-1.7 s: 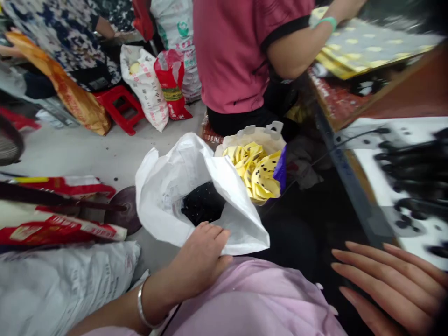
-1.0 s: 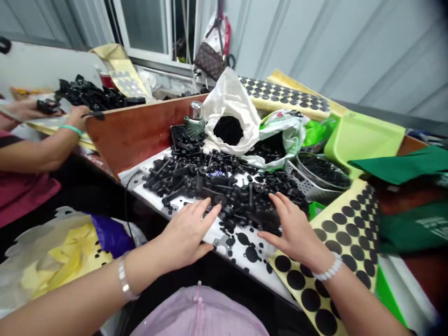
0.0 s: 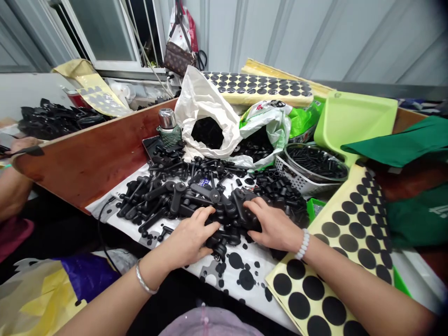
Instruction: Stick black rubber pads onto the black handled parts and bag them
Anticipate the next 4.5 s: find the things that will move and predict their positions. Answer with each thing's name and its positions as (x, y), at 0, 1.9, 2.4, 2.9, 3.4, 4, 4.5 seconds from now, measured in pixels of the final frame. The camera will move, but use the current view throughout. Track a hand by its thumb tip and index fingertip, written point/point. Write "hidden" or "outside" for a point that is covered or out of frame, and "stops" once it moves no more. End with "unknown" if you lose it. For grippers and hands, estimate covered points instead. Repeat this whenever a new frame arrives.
handful of black handled parts: (245, 211) outside hidden hidden hidden hidden hidden
bunch of black handled parts: hidden hidden hidden (243, 202) (257, 205) (254, 211) (262, 208)
yellow sheet of black round pads: (336, 261) (336, 261) (336, 261) (336, 261) (336, 261) (359, 286) (353, 274)
right hand: (253, 228)/(243, 207) outside outside (270, 208)/(256, 187) (277, 203)/(269, 195) (268, 239)/(273, 228) (281, 223)/(274, 214)

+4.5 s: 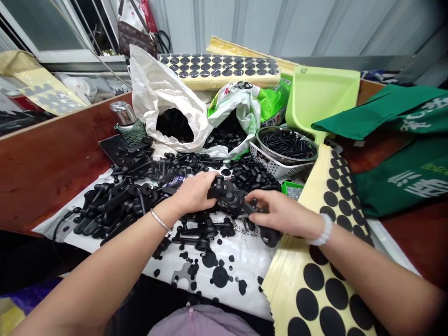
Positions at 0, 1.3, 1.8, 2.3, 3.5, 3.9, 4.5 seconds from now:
small bunch of black handled parts: hidden hidden hidden hidden (211, 196) (220, 196) (206, 176)
handful of black handled parts: hidden hidden hidden hidden (227, 229) (256, 207) (261, 209)

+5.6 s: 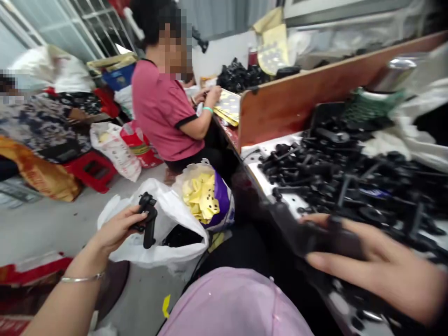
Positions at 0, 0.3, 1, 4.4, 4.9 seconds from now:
handful of black handled parts: (322, 238) (147, 229) hidden hidden hidden
cluster of black handled parts: (400, 293) (400, 293) (383, 276) hidden hidden
handful of black handled parts: hidden hidden hidden (351, 223) (360, 224)
handful of black handled parts: hidden hidden hidden (433, 264) outside
right hand: (312, 250)/(303, 225) (137, 258)/(154, 221) (374, 281)/(418, 273) outside outside

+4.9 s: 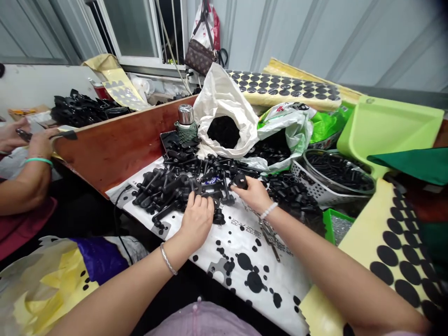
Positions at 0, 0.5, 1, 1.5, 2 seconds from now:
handful of black handled parts: (211, 211) (215, 212) (199, 235) (197, 225) (197, 224)
handful of black handled parts: (239, 180) (239, 184) (212, 195) (209, 201) (252, 204)
left hand: (206, 210)/(210, 198) (204, 216)/(214, 202) (194, 235)/(198, 213) stops
right hand: (233, 187)/(237, 188) (230, 183)/(233, 183) (207, 197)/(209, 190) (208, 207)/(213, 198) (244, 204)/(248, 199)

